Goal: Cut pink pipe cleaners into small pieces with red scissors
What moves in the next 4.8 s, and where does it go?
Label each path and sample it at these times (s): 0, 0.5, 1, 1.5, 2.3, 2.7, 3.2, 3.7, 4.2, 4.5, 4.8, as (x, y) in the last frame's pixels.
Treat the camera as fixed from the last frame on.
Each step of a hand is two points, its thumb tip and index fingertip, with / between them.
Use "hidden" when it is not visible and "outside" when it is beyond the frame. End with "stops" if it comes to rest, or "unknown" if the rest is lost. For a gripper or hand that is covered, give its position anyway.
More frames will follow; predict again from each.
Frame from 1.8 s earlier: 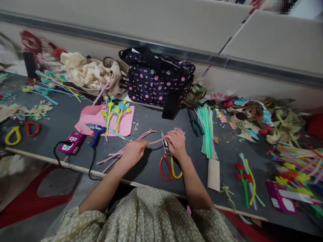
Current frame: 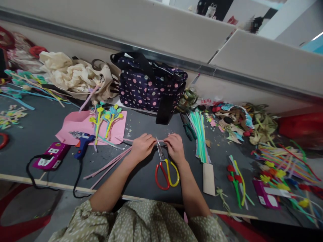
single pink pipe cleaner: (155, 141) (155, 142) (154, 137) (158, 140) (160, 140) (161, 141) (162, 141) (163, 140) (166, 137) (164, 139) (166, 141)
left hand: (156, 142)/(155, 143) (154, 144)/(156, 145) (151, 138)/(153, 139) (154, 141)/(157, 141) (153, 140)/(157, 140) (157, 143)/(159, 142) (154, 143)/(158, 142) (154, 141)/(157, 142) (153, 141)/(156, 139) (158, 144)/(160, 143) (158, 145)/(163, 144)
right hand: (167, 142)/(163, 142) (169, 141)/(165, 140) (171, 141)/(171, 137) (166, 143)/(163, 140) (179, 138)/(177, 138) (166, 143)/(165, 140) (171, 141)/(167, 142) (175, 139)/(173, 140) (192, 135)/(190, 137) (179, 137)/(178, 133) (174, 138)/(171, 139)

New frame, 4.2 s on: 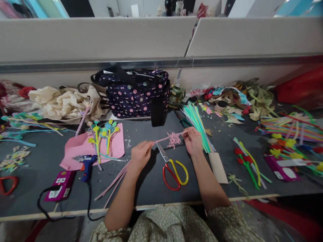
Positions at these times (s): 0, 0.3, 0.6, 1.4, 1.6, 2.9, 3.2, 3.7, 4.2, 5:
single pink pipe cleaner: (163, 139) (162, 142) (164, 142) (171, 142) (183, 143) (189, 135) (180, 142) (174, 145) (160, 148) (151, 151)
bunch of pink pipe cleaners: (125, 168) (125, 168) (125, 168) (125, 168) (125, 168) (122, 166) (124, 169) (118, 166) (111, 165) (114, 164)
left hand: (152, 146)/(155, 144) (157, 148)/(159, 146) (158, 148)/(162, 146) (161, 150)/(164, 151) (158, 147)/(160, 149) (141, 150)/(141, 152) (137, 160)/(135, 160) (128, 157)/(129, 158) (131, 152)/(132, 152) (151, 154)/(149, 161)
right hand: (187, 130)/(186, 132) (175, 136)/(173, 132) (171, 138)/(169, 139) (192, 129)/(190, 130) (205, 126)/(204, 128) (197, 128)/(195, 130) (188, 131)/(186, 133) (182, 134)/(180, 135) (169, 136)/(167, 138) (152, 147)/(150, 149)

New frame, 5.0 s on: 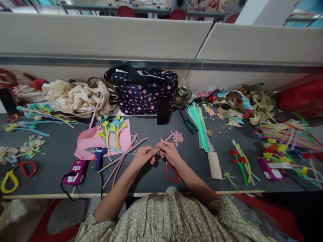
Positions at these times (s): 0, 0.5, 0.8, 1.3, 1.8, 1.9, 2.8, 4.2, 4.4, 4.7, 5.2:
scissors with red and yellow handles: (170, 162) (170, 162) (170, 162) (170, 162) (170, 162) (170, 162) (170, 162) (175, 158) (179, 157) (184, 156) (187, 157)
single pink pipe cleaner: (158, 148) (159, 150) (161, 151) (156, 153) (165, 155) (165, 155) (160, 162) (151, 165) (151, 164) (153, 158) (153, 157)
left hand: (158, 151)/(155, 156) (155, 155)/(152, 160) (157, 156)/(155, 163) (156, 157)/(154, 163) (167, 155)/(167, 158) (168, 155)/(168, 158) (170, 155)/(169, 153) (160, 151)/(159, 153) (160, 151)/(158, 153) (162, 146)/(161, 149) (163, 145)/(163, 147)
right hand: (159, 144)/(157, 146) (168, 140)/(165, 143) (173, 137)/(170, 140) (181, 136)/(177, 136) (171, 147)/(170, 149) (171, 147)/(171, 150) (174, 145)/(171, 148) (177, 166)/(176, 155) (179, 165)/(179, 156) (186, 167)/(183, 157) (184, 161)/(185, 159)

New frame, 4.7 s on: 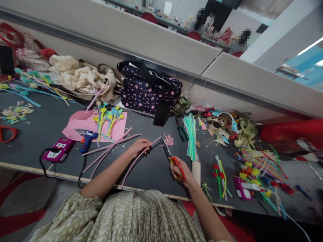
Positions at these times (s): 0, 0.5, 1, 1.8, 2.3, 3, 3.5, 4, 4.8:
right hand: (170, 167)/(170, 159) (170, 162)/(172, 161) (169, 163)/(168, 158) (167, 162)/(165, 159) (167, 161)/(165, 159) (167, 160)/(166, 158) (167, 159)/(166, 157) (165, 158)/(164, 160) (168, 165)/(165, 163)

